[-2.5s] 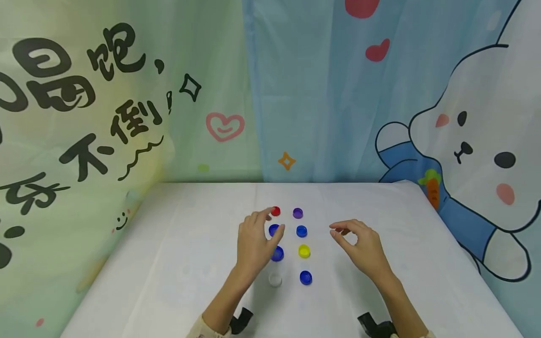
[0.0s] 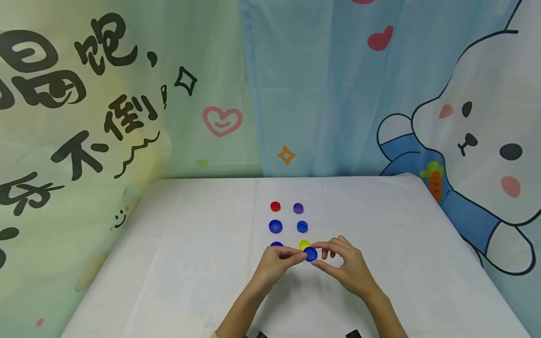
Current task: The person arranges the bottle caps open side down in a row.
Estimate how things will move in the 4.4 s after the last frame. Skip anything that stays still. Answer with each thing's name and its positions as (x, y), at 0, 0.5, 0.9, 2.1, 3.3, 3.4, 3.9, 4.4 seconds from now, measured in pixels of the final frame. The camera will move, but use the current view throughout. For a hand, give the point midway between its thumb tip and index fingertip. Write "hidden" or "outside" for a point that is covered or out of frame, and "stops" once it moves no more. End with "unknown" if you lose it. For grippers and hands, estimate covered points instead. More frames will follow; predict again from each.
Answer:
small dark blue bottle cap: (310, 254) (310, 255) (307, 252) (306, 256) (306, 272) stops
left hand: (312, 252) (311, 253) (310, 250) (307, 248) (308, 269) (307, 270) (307, 239) (310, 236)
right hand: (317, 253) (317, 253) (316, 252) (314, 257) (312, 269) (311, 270) (314, 240) (313, 237)

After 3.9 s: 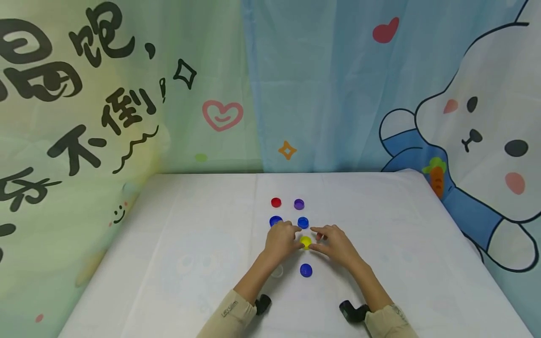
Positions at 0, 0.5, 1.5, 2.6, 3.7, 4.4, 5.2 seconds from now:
left hand: (308, 236) (311, 232) (310, 233) (312, 233) (307, 240) (305, 219) (310, 213)
right hand: (315, 237) (314, 233) (318, 236) (319, 233) (312, 242) (314, 219) (314, 213)

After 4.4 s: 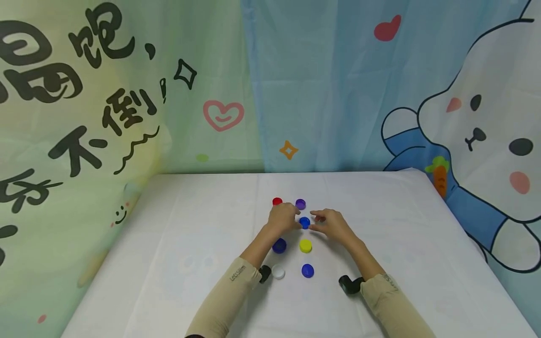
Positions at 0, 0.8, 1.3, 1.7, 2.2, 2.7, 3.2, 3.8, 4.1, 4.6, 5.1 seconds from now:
small lighter blue bottle cap: (304, 223) (309, 213) (308, 222) (307, 225) (308, 224) (308, 225) (309, 225) (307, 212) (305, 218) (305, 223) (305, 226)
left hand: (306, 219) (312, 213) (309, 220) (308, 223) (309, 223) (309, 225) (311, 223) (309, 213) (308, 218) (307, 224) (302, 208)
right hand: (315, 219) (316, 214) (316, 222) (316, 225) (315, 225) (318, 224) (317, 224) (314, 212) (313, 218) (313, 223) (314, 205)

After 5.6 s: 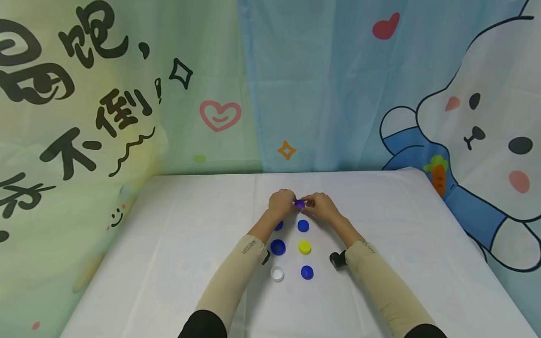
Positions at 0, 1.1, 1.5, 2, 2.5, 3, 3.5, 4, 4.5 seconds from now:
purple bottle cap: (300, 205) (309, 216) (308, 222) (308, 221) (309, 225) (308, 217) (306, 200) (301, 200) (303, 208)
left hand: (302, 203) (310, 213) (308, 220) (308, 219) (309, 222) (308, 217) (308, 200) (305, 199) (304, 203)
right hand: (307, 204) (318, 215) (316, 221) (314, 222) (317, 222) (315, 217) (314, 200) (309, 200) (310, 205)

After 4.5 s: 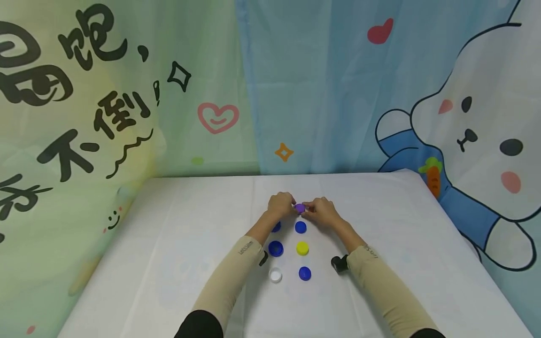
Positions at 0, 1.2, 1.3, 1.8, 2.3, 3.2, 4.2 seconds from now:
red bottle cap: hidden (275, 199) (276, 195) (286, 214) (292, 227) (289, 227) (287, 218)
left hand: (302, 205) (281, 199) (282, 196) (290, 214) (292, 225) (291, 229) (287, 219)
right hand: (308, 207) (283, 199) (284, 196) (295, 213) (301, 227) (301, 226) (295, 219)

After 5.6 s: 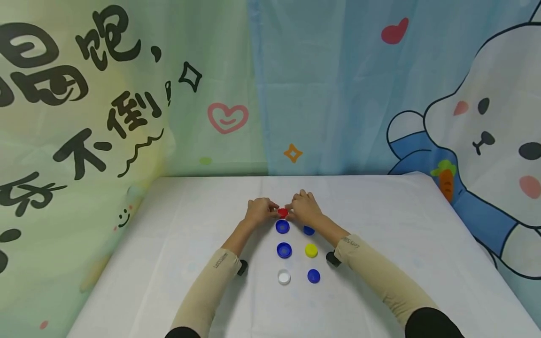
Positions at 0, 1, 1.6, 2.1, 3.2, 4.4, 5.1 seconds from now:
large blue bottle cap: (282, 226) (285, 215) (303, 225) (302, 228) (299, 235) (286, 218) (284, 228)
left hand: (285, 210) (288, 215) (303, 224) (298, 224) (298, 232) (289, 218) (287, 226)
right hand: (292, 211) (294, 214) (313, 224) (312, 227) (309, 230) (295, 218) (293, 228)

